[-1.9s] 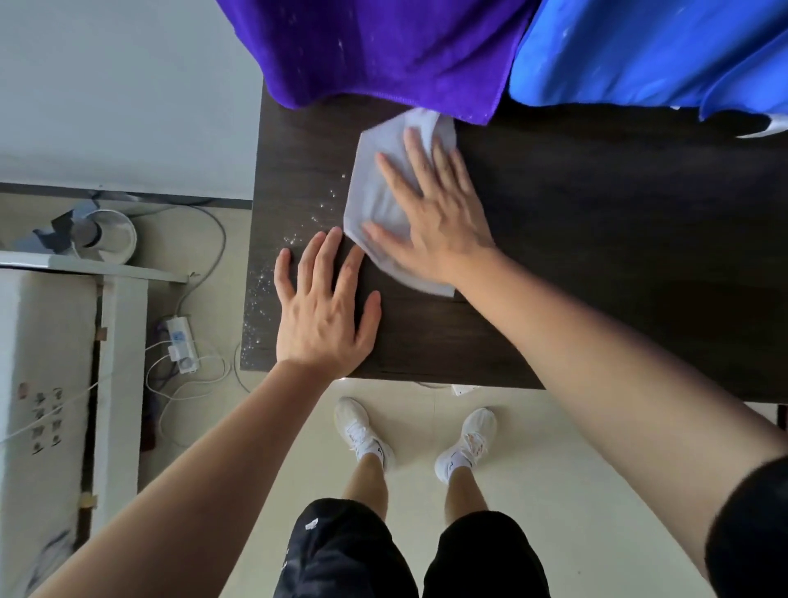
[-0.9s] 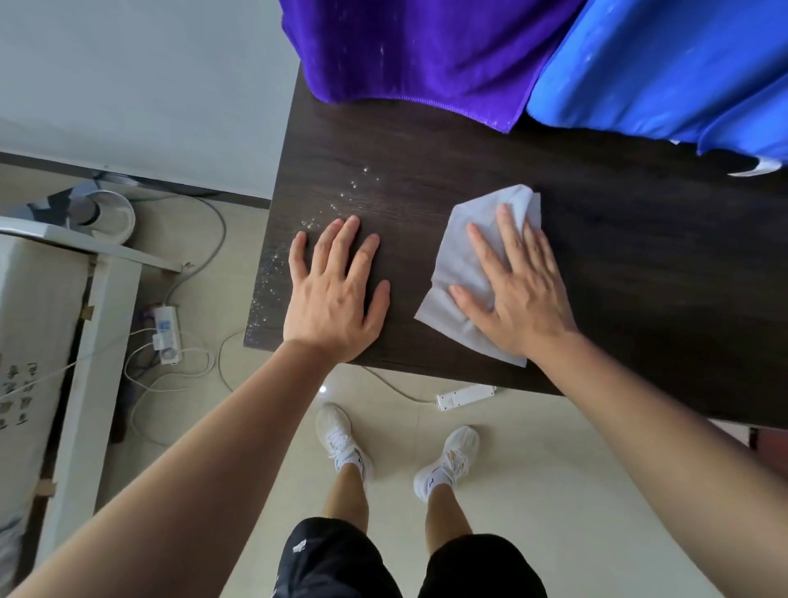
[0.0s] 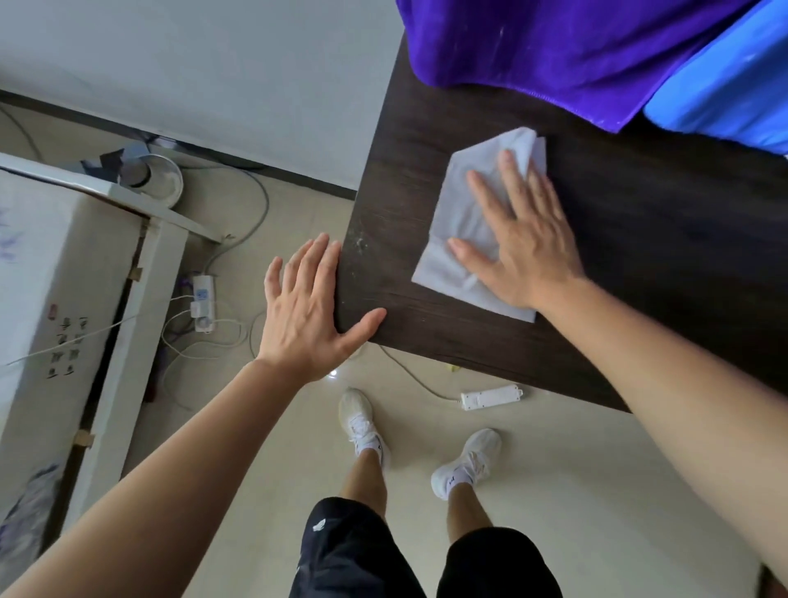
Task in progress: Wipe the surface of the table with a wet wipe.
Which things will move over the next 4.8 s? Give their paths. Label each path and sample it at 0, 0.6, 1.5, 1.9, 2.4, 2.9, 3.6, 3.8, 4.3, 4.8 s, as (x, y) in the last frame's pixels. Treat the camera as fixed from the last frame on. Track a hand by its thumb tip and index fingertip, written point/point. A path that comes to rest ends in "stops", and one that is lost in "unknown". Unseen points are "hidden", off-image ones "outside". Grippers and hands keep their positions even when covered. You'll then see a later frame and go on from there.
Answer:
white wet wipe: (483, 222) (435, 243) (429, 295) (357, 254) (425, 276) (411, 183) (389, 262) (555, 249) (768, 353) outside
left hand: (381, 307)/(334, 245) (379, 307)/(335, 244) (354, 339)/(326, 282) (338, 338)/(310, 285) (346, 335)/(320, 272) (348, 331)/(304, 267) (342, 338)/(301, 265) (345, 332)/(336, 253) (628, 353)/(621, 277) outside
right hand: (452, 241)/(474, 174) (408, 269)/(419, 198) (402, 331)/(409, 257) (322, 283)/(334, 206) (388, 304)/(411, 229) (368, 202)/(408, 133) (352, 296)/(381, 215) (515, 269)/(564, 203) (723, 349)/outside outside

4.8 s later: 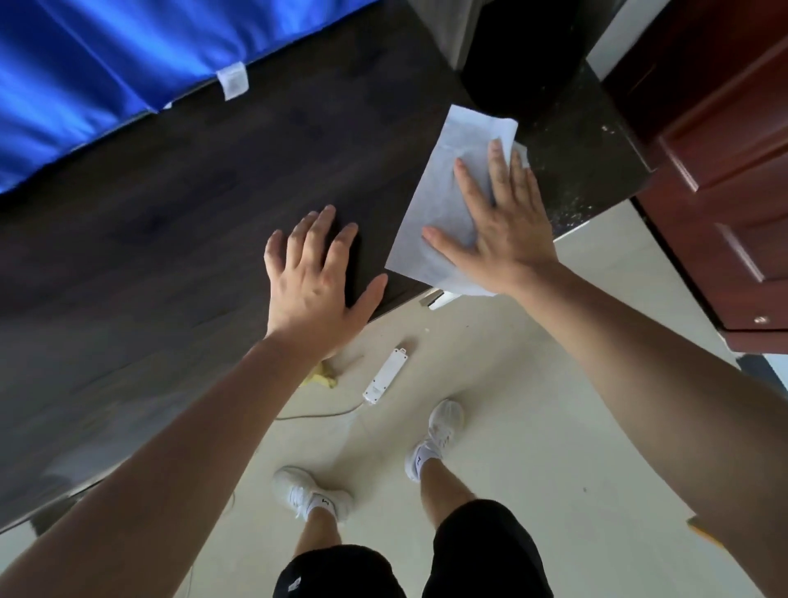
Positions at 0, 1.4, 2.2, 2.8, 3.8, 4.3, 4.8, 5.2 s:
white wet wipe: (458, 201) (592, 83) (573, 159) (495, 141) (566, 132) (581, 111) (580, 108) (550, 112)
left hand: (377, 274)/(342, 230) (511, 153)/(481, 131) (566, 220)/(533, 205) (548, 231)/(515, 216) stops
right hand: (429, 228)/(466, 158) (607, 54)/(601, 47) (583, 190)/(558, 163) (503, 172)/(473, 151) (566, 170)/(547, 139) (567, 136)/(556, 100) (567, 132)/(556, 96) (548, 145)/(525, 111)

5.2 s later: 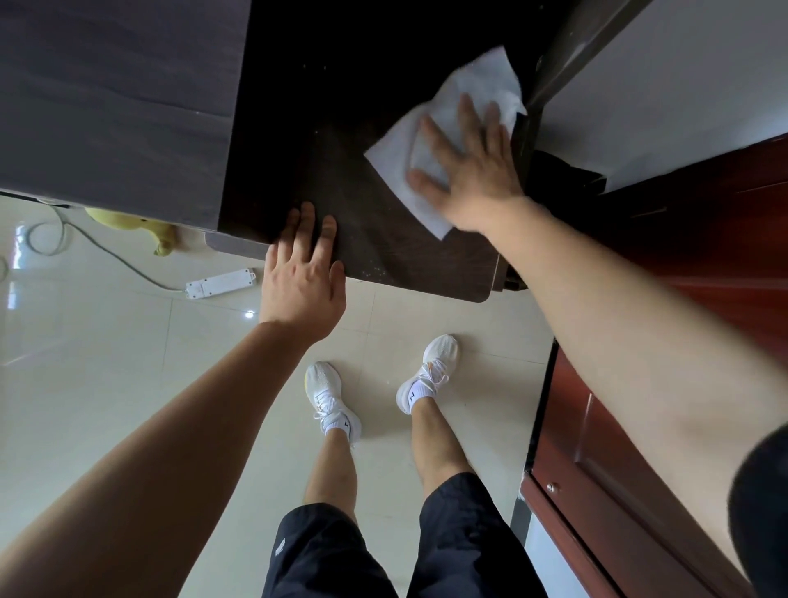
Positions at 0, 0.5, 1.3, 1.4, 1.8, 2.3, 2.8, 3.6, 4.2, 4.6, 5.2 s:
white wet wipe: (448, 141) (387, 163) (350, 92) (349, 102) (367, 208) (469, 242) (361, 213) (318, 225) (495, 198) (494, 214) (490, 259)
left hand: (336, 263)/(323, 220) (336, 266)/(323, 223) (293, 297)/(283, 256) (293, 301)/(283, 252) (264, 307)/(255, 255) (276, 316)/(293, 260) (276, 315)/(290, 261) (234, 318)/(243, 260) (368, 276)/(387, 228) (368, 276)/(389, 228) (312, 288)/(354, 236)
right hand: (413, 173)/(431, 117) (372, 212)/(360, 163) (307, 140)/(311, 77) (310, 156)/(313, 95) (337, 268)/(328, 214) (423, 287)/(436, 242) (336, 260)/(332, 220) (308, 280)/(299, 235) (472, 213)/(496, 178) (476, 226)/(495, 191) (482, 290)/(489, 284)

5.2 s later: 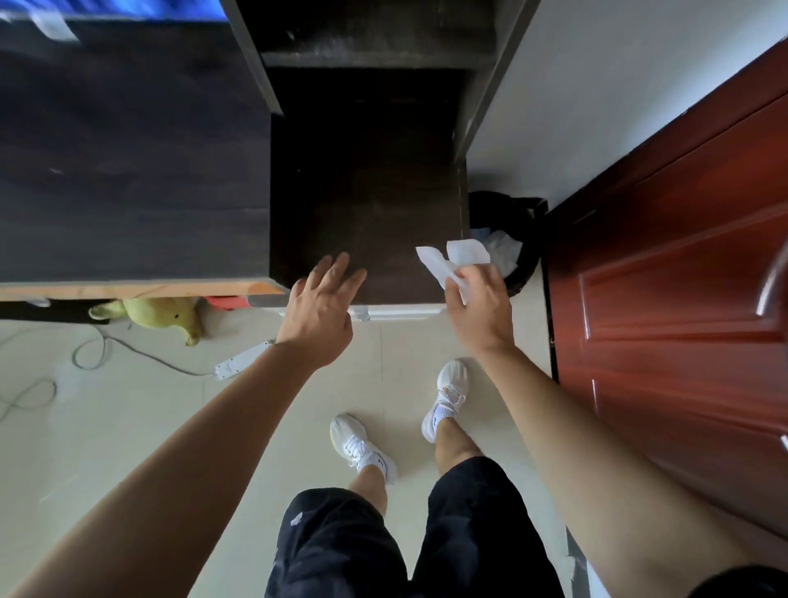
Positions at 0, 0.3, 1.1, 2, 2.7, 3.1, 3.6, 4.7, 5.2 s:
white wet wipe: (453, 264) (445, 190) (347, 27) (376, 22) (421, 11) (340, 37) (358, 20) (398, 49) (360, 36)
left hand: (336, 310)/(357, 269) (300, 263)/(312, 205) (317, 220)/(287, 170) (322, 215)/(289, 178) (324, 211)/(291, 175) (323, 214)/(290, 177) (323, 216)/(296, 198) (323, 219)/(299, 207) (329, 221)/(306, 209)
right hand: (453, 285)/(458, 282) (437, 218)/(443, 219) (323, 40)/(327, 8) (348, 42)/(366, 4) (388, 27)/(408, 1) (316, 53)/(329, 27) (315, 34)/outside (352, 76)/(385, 26) (348, 69)/(341, 47)

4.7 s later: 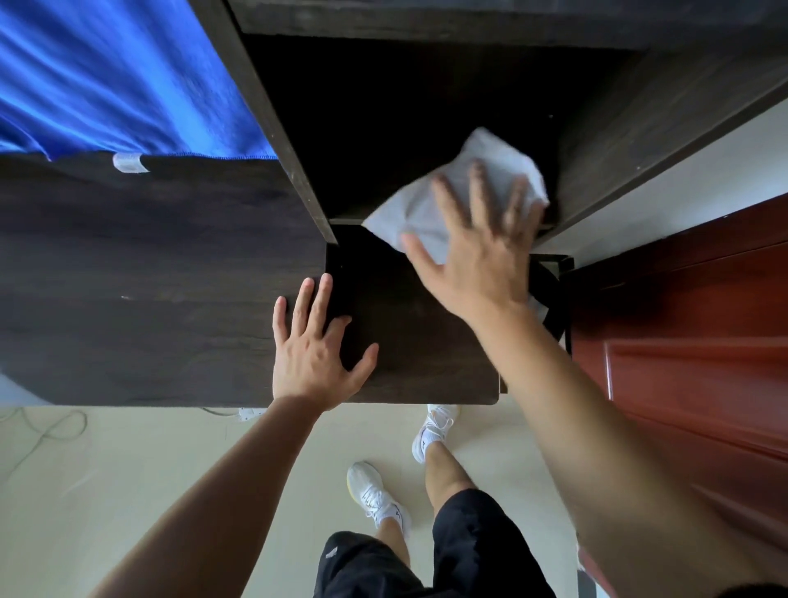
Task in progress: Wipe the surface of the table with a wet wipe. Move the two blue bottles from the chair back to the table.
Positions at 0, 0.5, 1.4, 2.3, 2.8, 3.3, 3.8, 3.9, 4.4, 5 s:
white wet wipe: (458, 200) (421, 183) (567, 340) (643, 427) hidden hidden hidden hidden hidden hidden
left hand: (371, 343)/(345, 321) (377, 347)/(352, 324) (520, 363)/(517, 315) (616, 441)/(629, 372) outside outside outside outside outside outside
right hand: (413, 232)/(447, 178) (410, 224)/(402, 194) (568, 340)/(567, 325) (702, 456)/(769, 447) outside outside outside outside outside outside

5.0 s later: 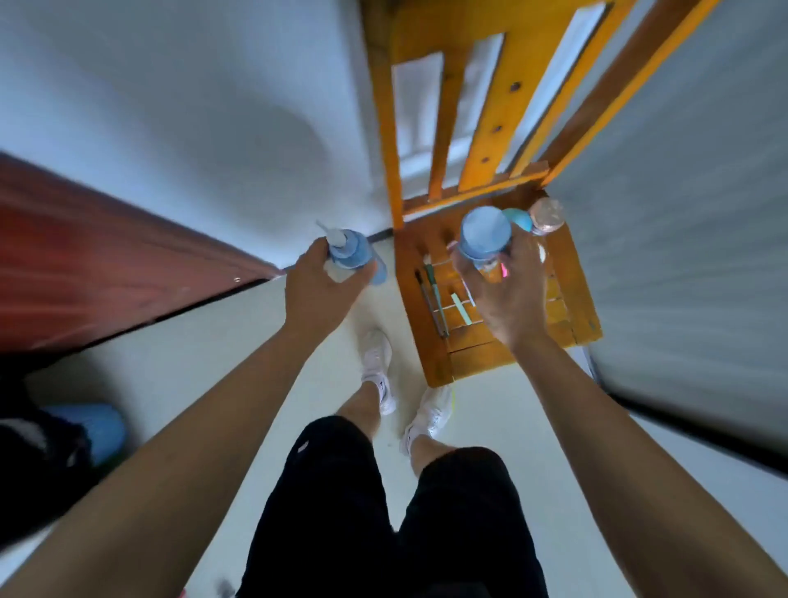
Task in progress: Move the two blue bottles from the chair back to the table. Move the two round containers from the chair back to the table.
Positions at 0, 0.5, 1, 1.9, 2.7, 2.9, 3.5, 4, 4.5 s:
blue pump bottle: (356, 253) outside hidden outside outside outside outside hidden hidden
blue bottle with round cap: (484, 238) outside hidden outside outside outside outside hidden hidden
left hand: (374, 261)/(348, 244) outside unknown
right hand: (453, 250)/(485, 227) outside unknown

